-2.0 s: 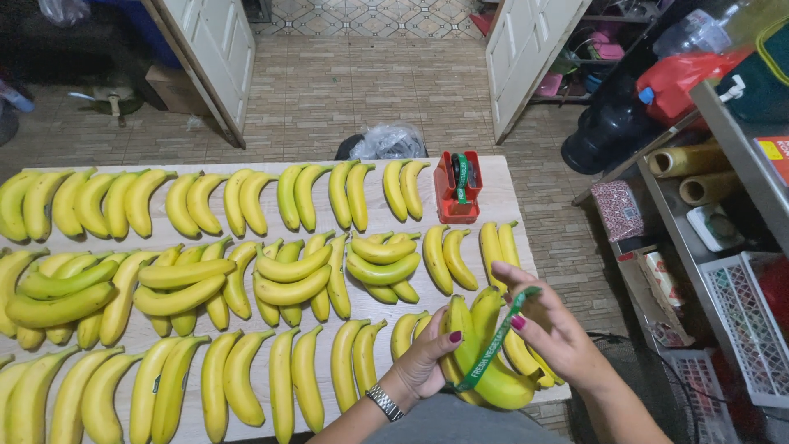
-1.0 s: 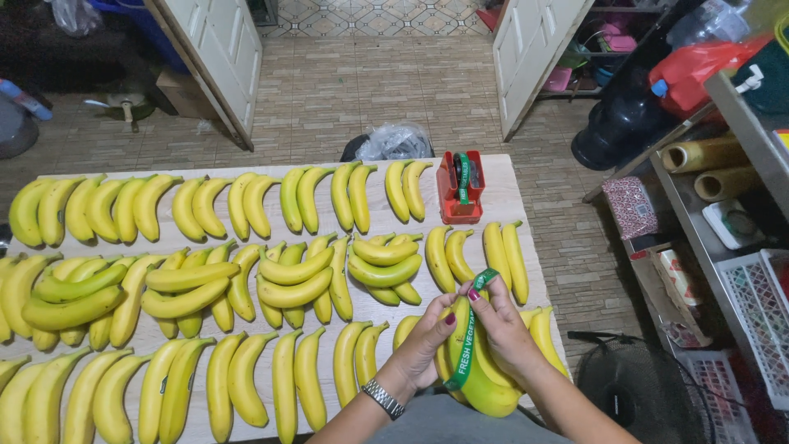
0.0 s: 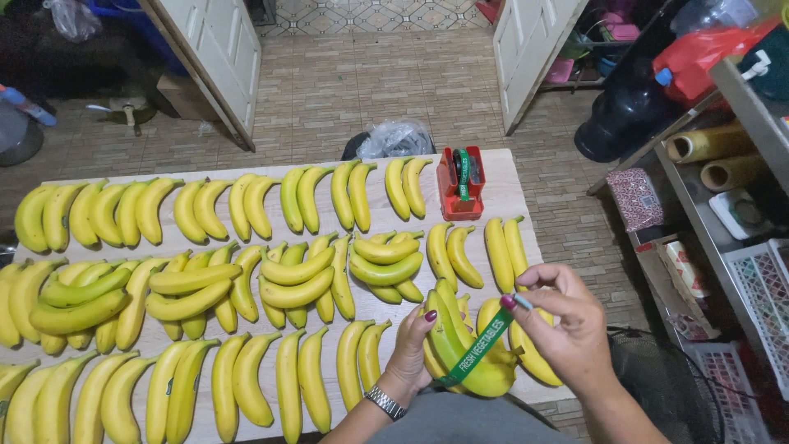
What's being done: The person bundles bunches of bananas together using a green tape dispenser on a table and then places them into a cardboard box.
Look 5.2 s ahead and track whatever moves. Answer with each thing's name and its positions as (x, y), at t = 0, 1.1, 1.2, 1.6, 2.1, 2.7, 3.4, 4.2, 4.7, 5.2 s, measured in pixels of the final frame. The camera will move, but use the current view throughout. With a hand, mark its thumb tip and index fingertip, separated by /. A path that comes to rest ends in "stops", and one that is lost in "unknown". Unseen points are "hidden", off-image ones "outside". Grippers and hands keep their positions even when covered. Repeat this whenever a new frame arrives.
greenish-yellow banana bunch: (466, 349) (469, 357) (470, 356) (473, 375) (462, 338) (506, 320) (504, 328) (493, 342) (492, 346) (490, 352)
left hand: (437, 312)/(456, 297) (435, 319)/(458, 304) (437, 322)/(457, 307) (452, 338)/(470, 315) (449, 296)/(454, 294) (483, 310)/(488, 299) (487, 323)/(485, 337) (467, 346)/(466, 350) (465, 343)/(458, 357) (459, 354)/(454, 367)
right hand: (511, 307)/(508, 297) (466, 314)/(460, 318) (461, 323)/(451, 325) (450, 356)/(440, 338) (476, 314)/(459, 298) (531, 300)/(481, 281) (524, 308)/(476, 295) (510, 322)/(465, 307) (508, 325)/(474, 316) (504, 339)/(470, 322)

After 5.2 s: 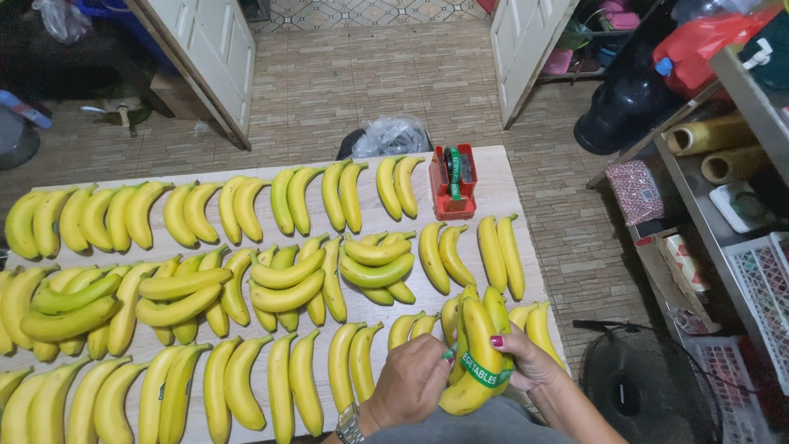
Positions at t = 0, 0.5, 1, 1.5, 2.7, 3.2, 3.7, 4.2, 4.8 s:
greenish-yellow banana bunch: (478, 354) (487, 347) (488, 337) (462, 308) (454, 340) (422, 354) (365, 344) (459, 354) outside
left hand: (445, 358)/(440, 372) (474, 368)/(459, 375) (476, 380)/(465, 379) (474, 327)/(437, 280) (429, 327)/(449, 314) (390, 331)/(413, 324) (338, 328)/(394, 331) (442, 344)/(464, 340) (594, 413)/(593, 406)
right hand: (491, 341)/(459, 323) (490, 340)/(466, 323) (481, 333)/(471, 315) (469, 288)/(466, 275) (456, 353)/(471, 313) (431, 360)/(440, 333) (428, 354)/(418, 339) (443, 391)/(462, 362) outside

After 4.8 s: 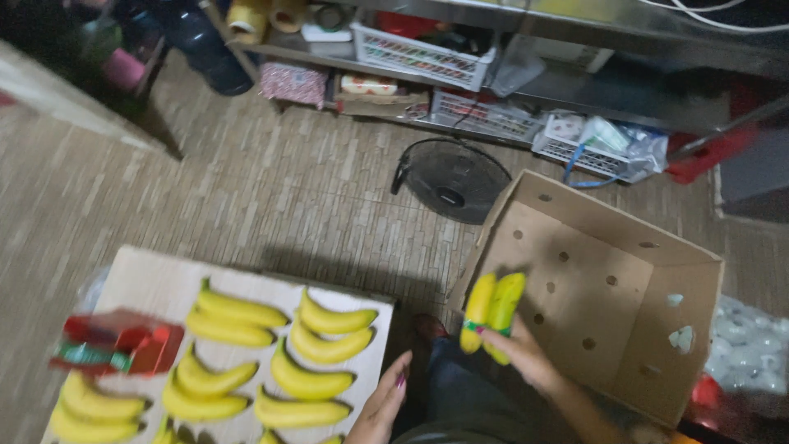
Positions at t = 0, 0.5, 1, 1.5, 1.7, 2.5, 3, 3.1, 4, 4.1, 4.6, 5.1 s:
greenish-yellow banana bunch: (492, 316) (610, 224) (515, 247) (512, 255) (514, 258) (514, 258) (514, 258) (514, 258) (514, 258) (514, 258) (514, 258) hidden
yellow banana pair: (330, 329) (330, 329) (330, 329) (330, 329) (330, 329) (330, 329) (330, 329) (325, 354) (327, 356) (310, 386) outside outside
right hand: (484, 333)/(487, 312) (585, 221)/(604, 220) (501, 246)/(510, 245) (491, 279)/(518, 267) (502, 283)/(508, 257) (567, 249)/(571, 243) (312, 403)/(331, 339) (309, 428)/(316, 349) (315, 435)/(300, 370) outside/(266, 406) outside outside

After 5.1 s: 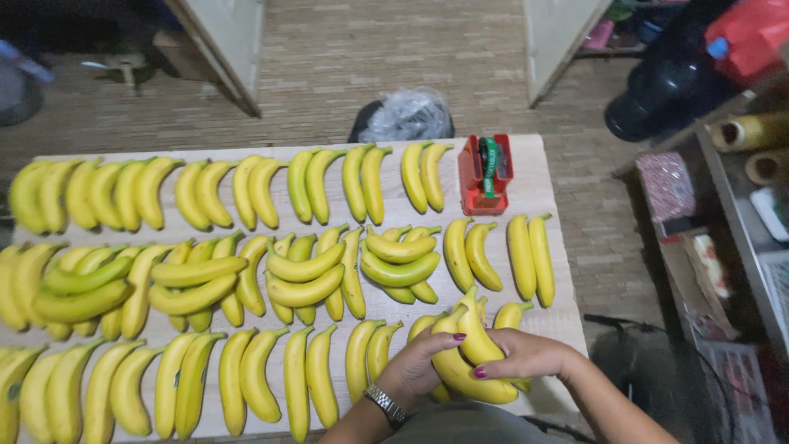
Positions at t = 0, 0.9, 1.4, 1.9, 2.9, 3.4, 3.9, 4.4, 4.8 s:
yellow banana pair: (470, 354) (487, 318) (494, 315) (486, 310) (480, 317) (486, 324) (475, 312) (484, 280) (487, 257)
left hand: (461, 335)/(479, 321) (460, 297)/(478, 285) (449, 281)/(471, 277) (468, 299)/(464, 277) (446, 305)/(473, 292) (471, 311)/(485, 298) (464, 299)/(474, 290) (476, 274)/(488, 266) (470, 198)/(473, 207)
right hand: (476, 369)/(462, 350) (513, 323)/(506, 306) (506, 356)/(503, 326) (511, 315)/(493, 283) (519, 300)/(485, 297) (497, 338)/(481, 316) (485, 363)/(491, 297) (502, 327)/(499, 278) (518, 288)/(505, 245)

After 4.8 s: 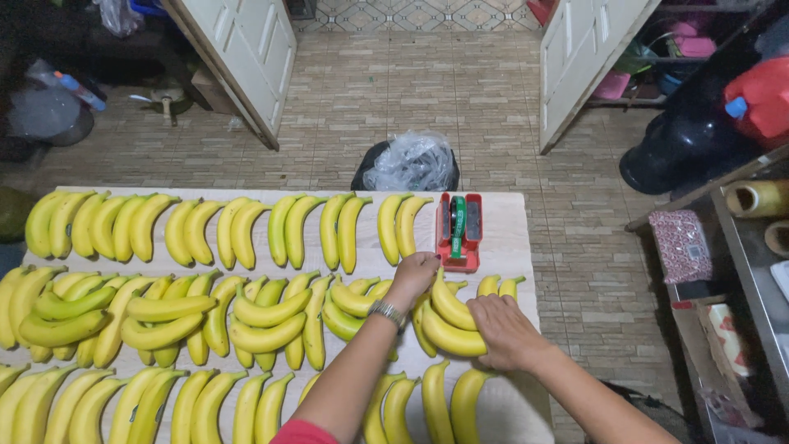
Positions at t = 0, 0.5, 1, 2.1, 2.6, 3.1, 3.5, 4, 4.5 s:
yellow banana pair: (451, 319) (458, 302) (446, 283) (451, 284) (449, 291) (451, 294) (463, 298) stops
left hand: (435, 258)/(438, 267) (459, 249)/(458, 254) (490, 299)/(491, 308) (452, 331)/(452, 343) (460, 311)/(458, 298) (449, 280)/(446, 274) (455, 286)/(445, 279) stops
right hand: (480, 356)/(469, 308) (486, 326)/(466, 286) (472, 316)/(463, 279) (487, 313)/(452, 284) (482, 324)/(458, 289) (479, 328)/(467, 290) (461, 265)/(461, 276) (458, 269)/(458, 273) (456, 273)/(458, 274)

